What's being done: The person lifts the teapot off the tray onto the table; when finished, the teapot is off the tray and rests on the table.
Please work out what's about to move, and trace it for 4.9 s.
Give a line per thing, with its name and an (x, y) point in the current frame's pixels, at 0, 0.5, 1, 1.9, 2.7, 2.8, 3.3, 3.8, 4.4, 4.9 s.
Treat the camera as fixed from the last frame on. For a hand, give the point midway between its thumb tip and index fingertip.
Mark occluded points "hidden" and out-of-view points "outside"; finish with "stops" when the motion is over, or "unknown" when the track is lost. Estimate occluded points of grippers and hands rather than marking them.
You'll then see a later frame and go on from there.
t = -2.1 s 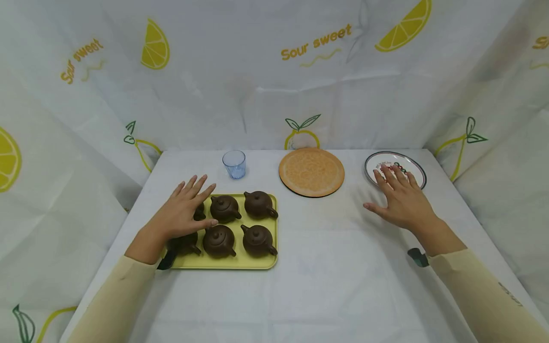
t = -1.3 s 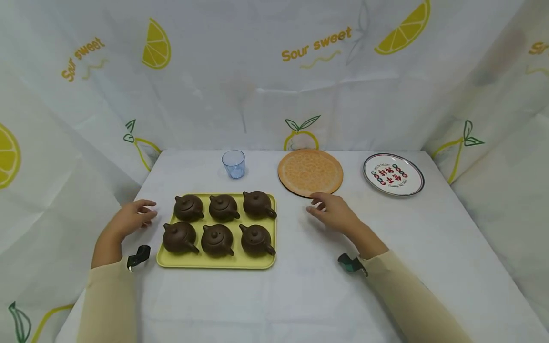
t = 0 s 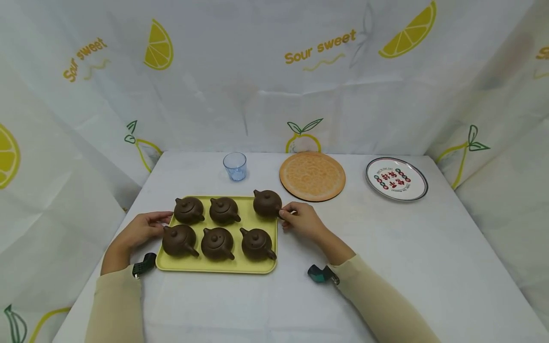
brown clay teapot: (267, 204) (294, 205) (299, 211) stops
brown clay teapot: (256, 243) (256, 243) (256, 243) (256, 243) (256, 245) (258, 245) (278, 231) (328, 206) (338, 213) (338, 211)
right hand: (286, 216) (313, 219) (319, 224) (295, 240) (278, 256) (280, 256) (302, 244) (350, 220) (360, 225) (360, 225)

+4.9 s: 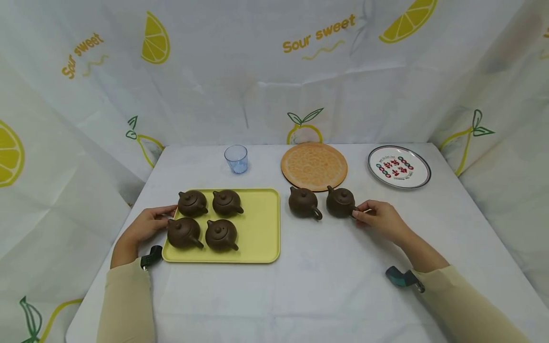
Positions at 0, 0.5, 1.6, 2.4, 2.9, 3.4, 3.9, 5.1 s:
brown clay teapot: (226, 202) (226, 202) (225, 204) (241, 195) (290, 180) (347, 180) (377, 195) (378, 200)
right hand: (362, 215) (357, 202) (244, 212) (262, 204) (313, 188) (374, 191) (404, 205) (406, 207)

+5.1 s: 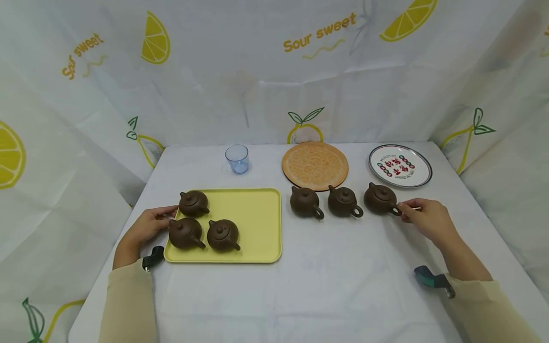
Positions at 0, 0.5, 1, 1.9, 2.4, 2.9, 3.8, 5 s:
brown clay teapot: (222, 234) (222, 234) (222, 234) (222, 234) (222, 236) (228, 231) (282, 238) (302, 243)
right hand: (408, 206) (370, 194) (295, 212) (242, 248) (241, 247) (252, 241) (306, 251) (327, 255)

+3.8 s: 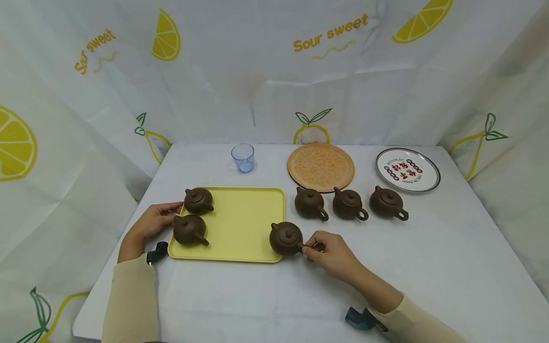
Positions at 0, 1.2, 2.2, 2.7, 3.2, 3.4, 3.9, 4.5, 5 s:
brown clay teapot: (286, 238) (306, 244) stops
brown clay teapot: (190, 230) (190, 230) (190, 230) (190, 230) (189, 230) (189, 230) (194, 228) (220, 219) (253, 218)
right hand: (310, 253) (331, 258) (268, 239) (215, 246) (207, 245) (205, 244) (213, 242) (241, 234) (280, 233)

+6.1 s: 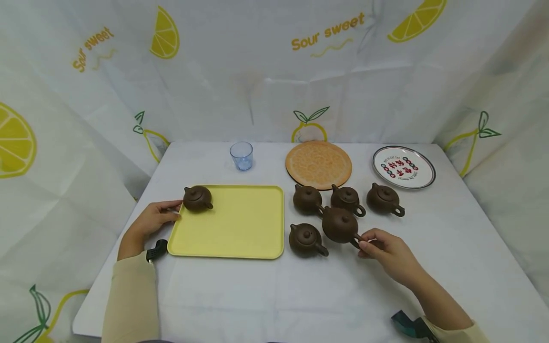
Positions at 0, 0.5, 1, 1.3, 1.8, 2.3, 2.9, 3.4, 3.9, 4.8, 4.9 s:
brown clay teapot: (340, 225) (346, 235) stops
right hand: (366, 245) (374, 254) (373, 255) (373, 256) (372, 238) (302, 226) (229, 220) (211, 208) (212, 206) (218, 204) (221, 202)

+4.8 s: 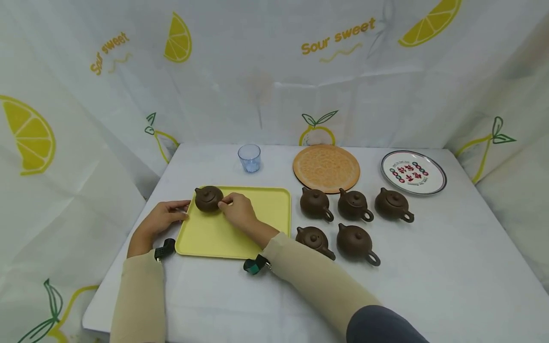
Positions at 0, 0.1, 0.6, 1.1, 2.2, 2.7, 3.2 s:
brown clay teapot: (208, 198) (211, 198) (233, 192) (287, 184) (393, 227) (398, 243) (400, 245)
right hand: (225, 205) (229, 203) (257, 196) (315, 190) (423, 240) (429, 257) (431, 262)

